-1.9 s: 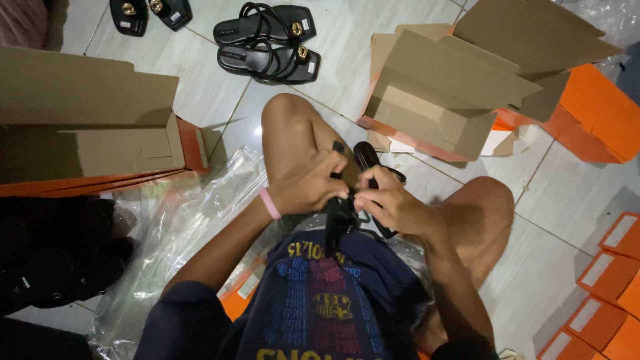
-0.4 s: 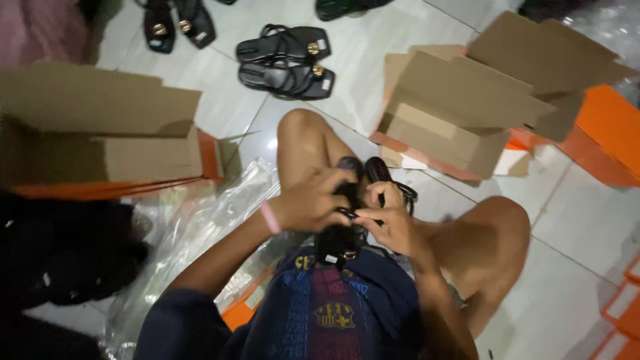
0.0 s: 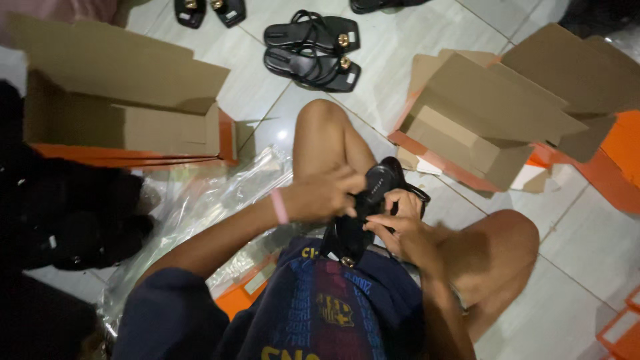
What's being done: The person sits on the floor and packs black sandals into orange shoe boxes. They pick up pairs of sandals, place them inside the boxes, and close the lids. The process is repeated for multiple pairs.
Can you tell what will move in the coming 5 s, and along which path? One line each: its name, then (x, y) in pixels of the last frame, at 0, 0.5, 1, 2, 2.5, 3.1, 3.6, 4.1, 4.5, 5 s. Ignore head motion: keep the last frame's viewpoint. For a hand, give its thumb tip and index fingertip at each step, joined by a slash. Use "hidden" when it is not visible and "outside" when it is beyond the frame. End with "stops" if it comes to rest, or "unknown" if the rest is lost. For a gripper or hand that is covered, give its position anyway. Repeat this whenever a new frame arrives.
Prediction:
black strappy sandal with gold ornament: (359, 217) (366, 217) (365, 224) (375, 230) (386, 229) (386, 223) (384, 231) (381, 233) (374, 226) (390, 226)
left hand: (350, 219)/(346, 211) (361, 218)/(357, 211) (375, 222)/(372, 215) (382, 220)/(384, 212) (372, 224)/(372, 215) (374, 225)/(371, 217) (384, 230)/(382, 223) (383, 229)/(381, 225) (367, 220)/(368, 219) (363, 241)/(372, 221)
right hand: (365, 230)/(369, 220) (369, 220)/(371, 210) (385, 219)/(385, 219) (391, 225)/(394, 217) (401, 235)/(402, 226) (403, 241)/(402, 240) (399, 242)/(401, 240) (393, 237)/(393, 235) (406, 254)/(404, 250) (417, 235)/(416, 229)

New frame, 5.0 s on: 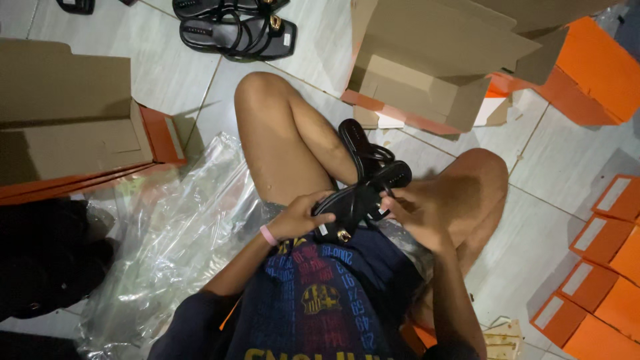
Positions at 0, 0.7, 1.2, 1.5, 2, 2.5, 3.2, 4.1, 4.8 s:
black strappy sandal with gold ornament: (358, 199) (361, 171) (371, 157) (389, 98) (428, 52) (494, 171) (458, 178) (489, 119) (451, 124)
left hand: (334, 220)/(340, 197) (331, 178)/(334, 161) (335, 150)/(338, 135) (350, 75)/(356, 73) (402, 6)/(405, 14) (413, 134)/(428, 124) (396, 131)/(408, 134) (426, 183)/(418, 141) (388, 167)/(390, 139)
right hand: (386, 202)/(384, 196) (411, 184)/(416, 172) (438, 160)/(438, 152) (422, 159)/(421, 157) (423, 149)/(425, 142) (439, 207)/(466, 192) (432, 187)/(450, 171) (416, 225)/(447, 188) (375, 210)/(394, 180)

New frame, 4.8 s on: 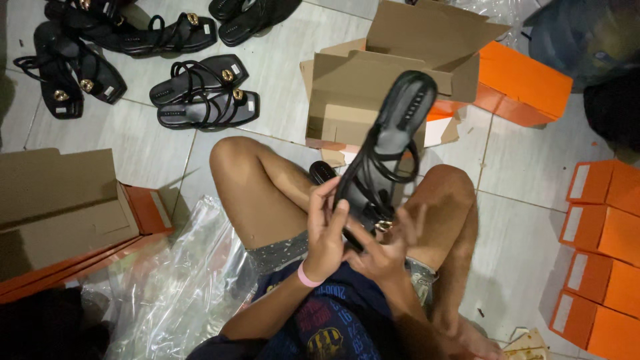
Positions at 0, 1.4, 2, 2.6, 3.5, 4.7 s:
black strappy sandal with gold ornament: (385, 158) (356, 192) (371, 208) (388, 137) (354, 126) (316, 135)
black strappy sandal with gold ornament: (326, 180) (326, 180) (326, 180) (326, 180) (342, 204) (253, 183)
left hand: (342, 202)/(339, 179) (320, 198)/(323, 188) (351, 221)/(347, 213) (310, 196)/(318, 164) (325, 229)/(317, 196) (296, 199)/(292, 193)
right hand: (345, 244)/(354, 213) (373, 229)/(370, 203) (392, 187)/(396, 185) (455, 123)/(440, 128) (387, 139)/(383, 115) (342, 228)/(334, 203)

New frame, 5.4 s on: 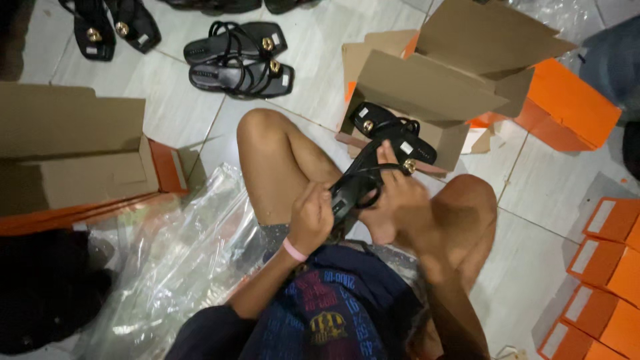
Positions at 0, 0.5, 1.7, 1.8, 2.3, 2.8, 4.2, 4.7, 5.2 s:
black strappy sandal with gold ornament: (368, 178) (378, 179) (388, 185) (386, 182) (337, 193) (321, 196) (327, 192) (333, 186) (320, 187)
left hand: (322, 191)/(329, 187) (303, 206)/(322, 197) (335, 204)/(334, 198) (340, 207)/(336, 199) (310, 220)/(336, 187) (311, 230)/(324, 220) (311, 206)/(306, 187) (306, 210)/(303, 182) (309, 211)/(303, 186)
right hand: (363, 212)/(388, 167) (401, 251)/(409, 226) (363, 254)/(365, 217) (372, 235)/(381, 197) (361, 221)/(356, 188) (334, 214)/(330, 182) (330, 214)/(326, 185) (439, 143)/(437, 139) (414, 137)/(415, 128)

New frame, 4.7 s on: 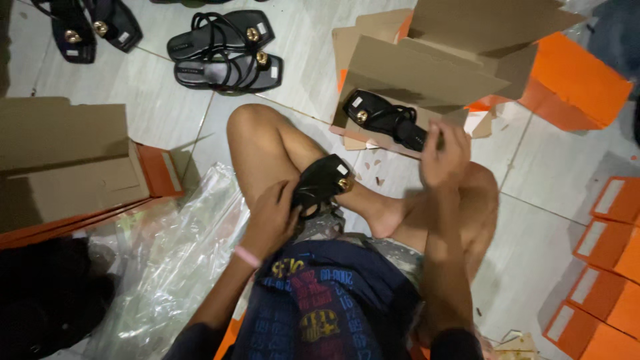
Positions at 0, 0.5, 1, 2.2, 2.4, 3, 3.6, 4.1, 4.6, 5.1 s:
black strappy sandal with gold ornament: (318, 187) (308, 191) (309, 190) (310, 200) (310, 200) (323, 208) (310, 214) (321, 220) (335, 222) (339, 232)
left hand: (298, 208)/(293, 179) (300, 210)/(292, 184) (293, 208)/(286, 185) (280, 190)/(282, 181) (287, 198)/(292, 190) (314, 228)/(315, 224) (301, 235)/(302, 233) (303, 246)/(301, 240) (327, 244)/(323, 243) (325, 257)/(328, 244)
right hand: (435, 129)/(433, 125) (409, 122)/(411, 113) (418, 122)/(416, 114) (327, 222)/(320, 217) (326, 221)/(316, 214) (327, 233)/(324, 234) (334, 247)/(331, 246) (335, 257)/(334, 250) (336, 249)/(336, 239) (336, 253)/(336, 249)

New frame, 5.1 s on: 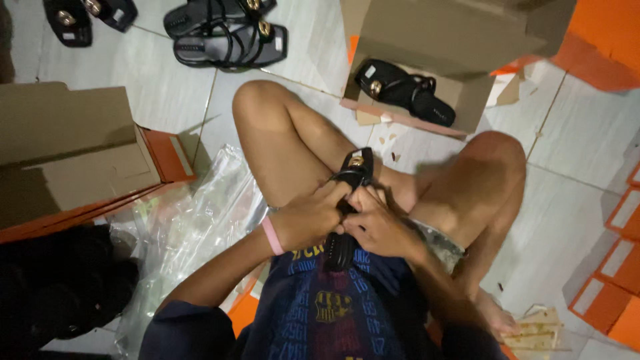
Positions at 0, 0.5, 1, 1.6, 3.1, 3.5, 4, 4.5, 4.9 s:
black strappy sandal with gold ornament: (404, 92) (404, 92) (404, 92) (404, 92) (404, 92) (404, 92) (404, 92) (416, 72) (472, 90)
black strappy sandal with gold ornament: (347, 208) (348, 212) (350, 216) (336, 213) (355, 192) (334, 216) (317, 204) (315, 192) (304, 201)
left hand: (333, 234)/(336, 221) (331, 225)/(323, 225) (338, 233)/(331, 228) (334, 240)/(335, 231) (348, 226)/(341, 217) (315, 225)/(308, 220) (311, 207)/(313, 193) (290, 172)/(294, 158) (293, 234)/(267, 195)
right hand: (344, 230)/(345, 226) (356, 237)/(354, 224) (372, 245)/(377, 243) (371, 248)/(370, 245) (356, 223)/(353, 215) (368, 235)/(369, 225) (420, 105)/(425, 95) (456, 63)/(450, 55) (552, 83)/(553, 77)

